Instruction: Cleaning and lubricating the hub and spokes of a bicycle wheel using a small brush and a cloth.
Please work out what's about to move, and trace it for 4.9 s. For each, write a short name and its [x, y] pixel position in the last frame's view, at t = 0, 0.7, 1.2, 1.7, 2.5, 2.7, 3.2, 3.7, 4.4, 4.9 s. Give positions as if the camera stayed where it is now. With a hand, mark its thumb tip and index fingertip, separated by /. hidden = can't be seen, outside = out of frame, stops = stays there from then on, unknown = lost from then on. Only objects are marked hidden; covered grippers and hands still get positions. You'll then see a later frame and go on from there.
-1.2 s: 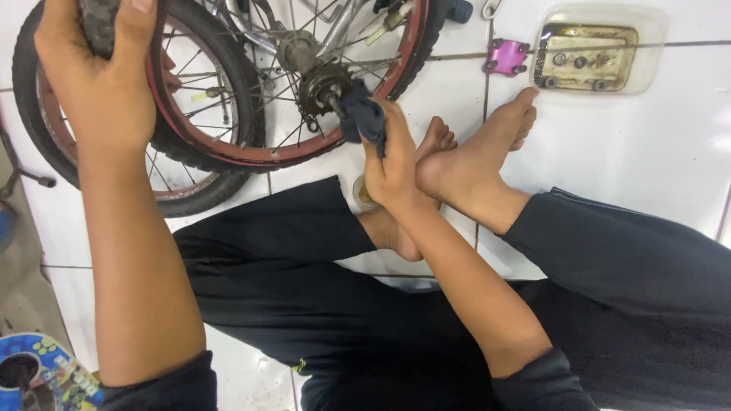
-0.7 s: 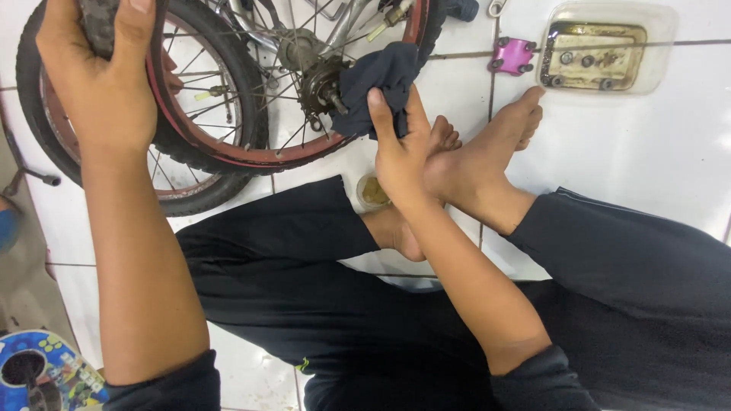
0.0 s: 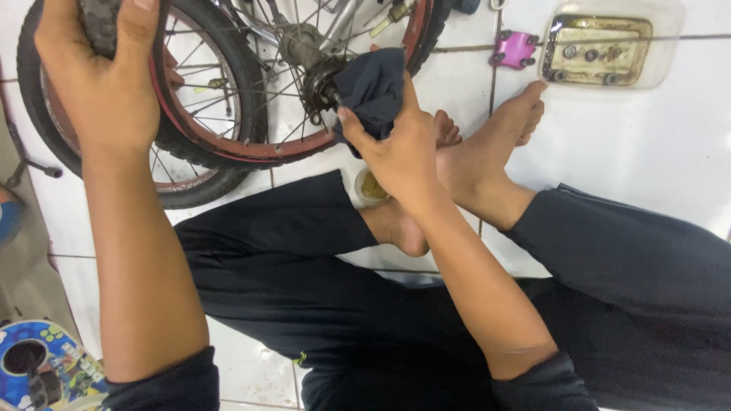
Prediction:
dark navy cloth: [370, 94] [340, 134] [329, 156] [334, 124] [347, 121] [363, 114] [379, 92] [377, 91] [365, 99] [354, 112]
left hand: outside outside outside outside outside outside outside [156, 2]/outside [153, 4]/outside [155, 13]/[129, 4]
right hand: [341, 113]/[381, 57] [372, 105]/[345, 119] [369, 139]/[341, 133] [326, 147]/[335, 148] [351, 142]/[349, 120] [372, 128]/[365, 112] [395, 98]/[369, 78] [392, 84]/[364, 68] [383, 110]/[365, 84] [373, 114]/[355, 115]

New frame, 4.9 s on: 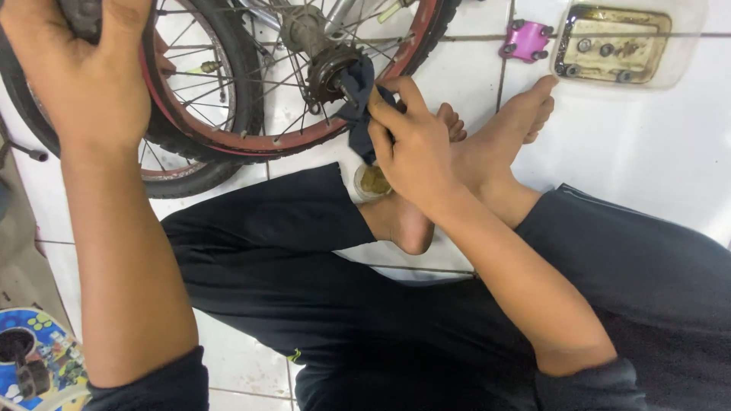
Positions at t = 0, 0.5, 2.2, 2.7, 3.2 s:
dark navy cloth: [360, 105] [359, 125] [332, 136] [389, 97] [417, 51]
red-rimmed bicycle wheel with sprocket: [304, 30] [301, 32] [301, 23] [305, 33] [310, 49]
left hand: outside outside [127, 101]/[107, 99] unknown
right hand: [379, 108]/[360, 108] [372, 120]/[371, 109] [354, 134]/[333, 127] [413, 101]/[395, 60] [436, 85]/[428, 34]

